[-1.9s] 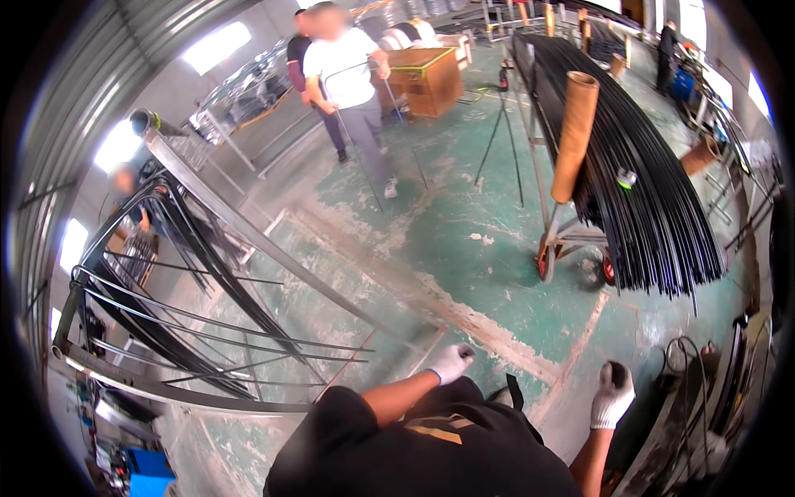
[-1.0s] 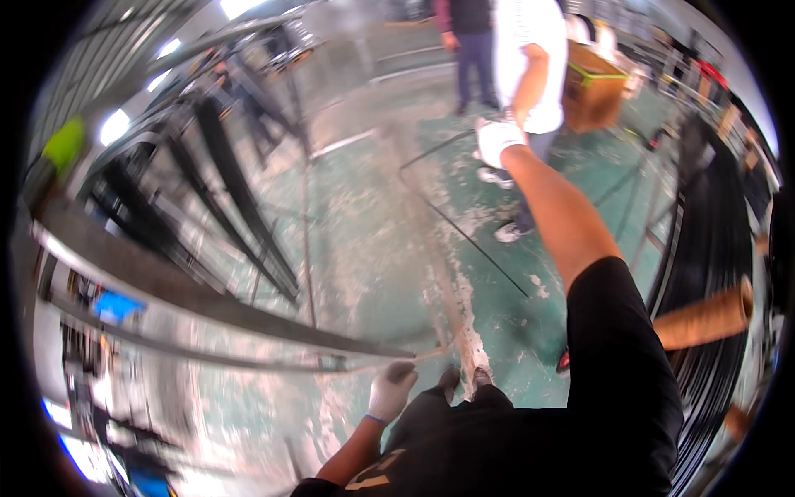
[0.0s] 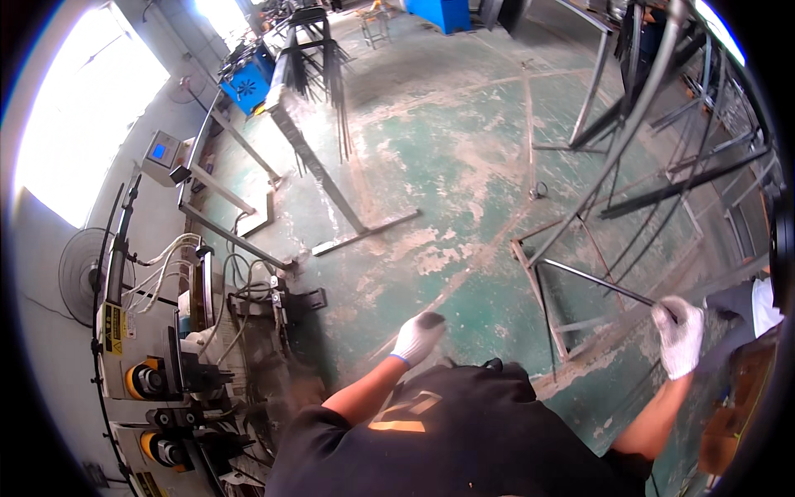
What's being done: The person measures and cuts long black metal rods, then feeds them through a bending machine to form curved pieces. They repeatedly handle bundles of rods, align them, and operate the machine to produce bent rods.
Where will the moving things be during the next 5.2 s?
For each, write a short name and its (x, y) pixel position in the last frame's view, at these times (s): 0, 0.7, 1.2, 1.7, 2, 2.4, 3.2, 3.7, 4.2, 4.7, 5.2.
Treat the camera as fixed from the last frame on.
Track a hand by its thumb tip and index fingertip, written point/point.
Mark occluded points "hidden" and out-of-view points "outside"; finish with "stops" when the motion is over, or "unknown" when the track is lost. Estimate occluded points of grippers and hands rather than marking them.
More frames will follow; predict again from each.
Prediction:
U-shaped black metal rod: (605, 285) (304, 84) (353, 44) hidden hidden hidden hidden hidden hidden hidden hidden
left hand: (442, 326)/(440, 318) (321, 265)/(321, 263) (306, 261)/(306, 264) (345, 316)/(347, 319) (387, 383)/(387, 387) outside outside outside outside outside outside
right hand: (657, 309)/(662, 309) (344, 69)/(347, 73) (353, 41)/(362, 34) (345, 232)/(345, 230) (301, 315)/(297, 317) outside outside outside outside outside outside

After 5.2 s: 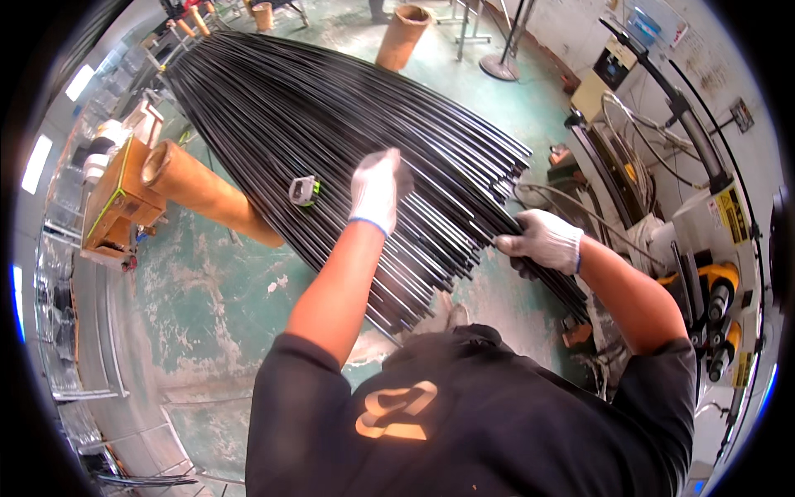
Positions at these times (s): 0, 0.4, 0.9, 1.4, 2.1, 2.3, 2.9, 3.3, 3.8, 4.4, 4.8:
bundle of long black metal rods: (404, 171) (413, 174) (442, 186) (546, 306) (666, 316) (681, 324) (681, 319) (692, 329) (678, 329) (663, 320) (670, 304)
left hand: (396, 151)/(400, 155) (405, 168)/(410, 171) (437, 144)/(455, 160) (542, 179)/(549, 190) (683, 171)/(684, 176) (645, 137)/(643, 149) (666, 198)/(665, 207) (643, 157)/(646, 166) (658, 191)/(660, 200) (663, 201)/(664, 210) (617, 122)/(622, 133)
right hand: (496, 236)/(508, 246) (487, 222)/(508, 222) (587, 351)/(603, 343) (647, 448)/(651, 446) (679, 404)/(676, 400) (691, 385)/(689, 381) (697, 347)/(693, 345) (697, 354)/(693, 349) (691, 362)/(687, 356) (669, 365)/(669, 368) (688, 380)/(678, 378)

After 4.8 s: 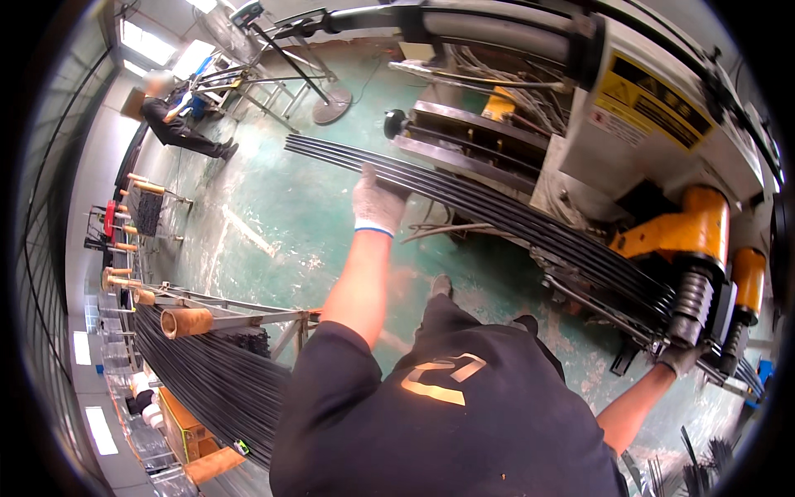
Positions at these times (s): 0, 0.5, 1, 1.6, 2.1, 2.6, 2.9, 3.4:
bundle of long black metal rods: (627, 276) (479, 201) (528, 212) (651, 286) (695, 325) stops
left hand: (364, 161)/(387, 157) (286, 143)/(289, 137) (286, 143)/(302, 136) (281, 159)/(299, 154) (477, 297)/(482, 290) (475, 280)/(480, 284) (460, 270)/(468, 272) (451, 196)/(466, 190)
right hand: (707, 334)/(696, 326) (592, 372)/(580, 368) (572, 355)/(565, 359) (584, 350)/(574, 352) (596, 353)/(590, 360) (557, 418)/(552, 426) (575, 405)/(570, 411) (739, 388)/(742, 387)

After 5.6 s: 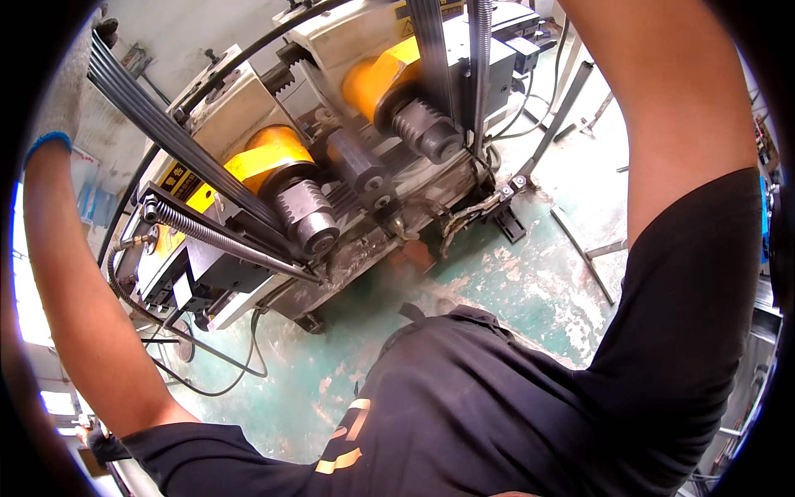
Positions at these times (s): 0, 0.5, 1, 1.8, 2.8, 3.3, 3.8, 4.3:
bundle of long black metal rods: (379, 196) (373, 198) (368, 201) (376, 192) (496, 275) (709, 303) (755, 252) (742, 211)
right hand: (399, 78)/(398, 44) (373, 95)/(371, 67) (363, 103)/(362, 80) (353, 104)/(351, 90) outside (668, 203)/(667, 190) (684, 236)/(683, 236) (747, 185)/(746, 179)

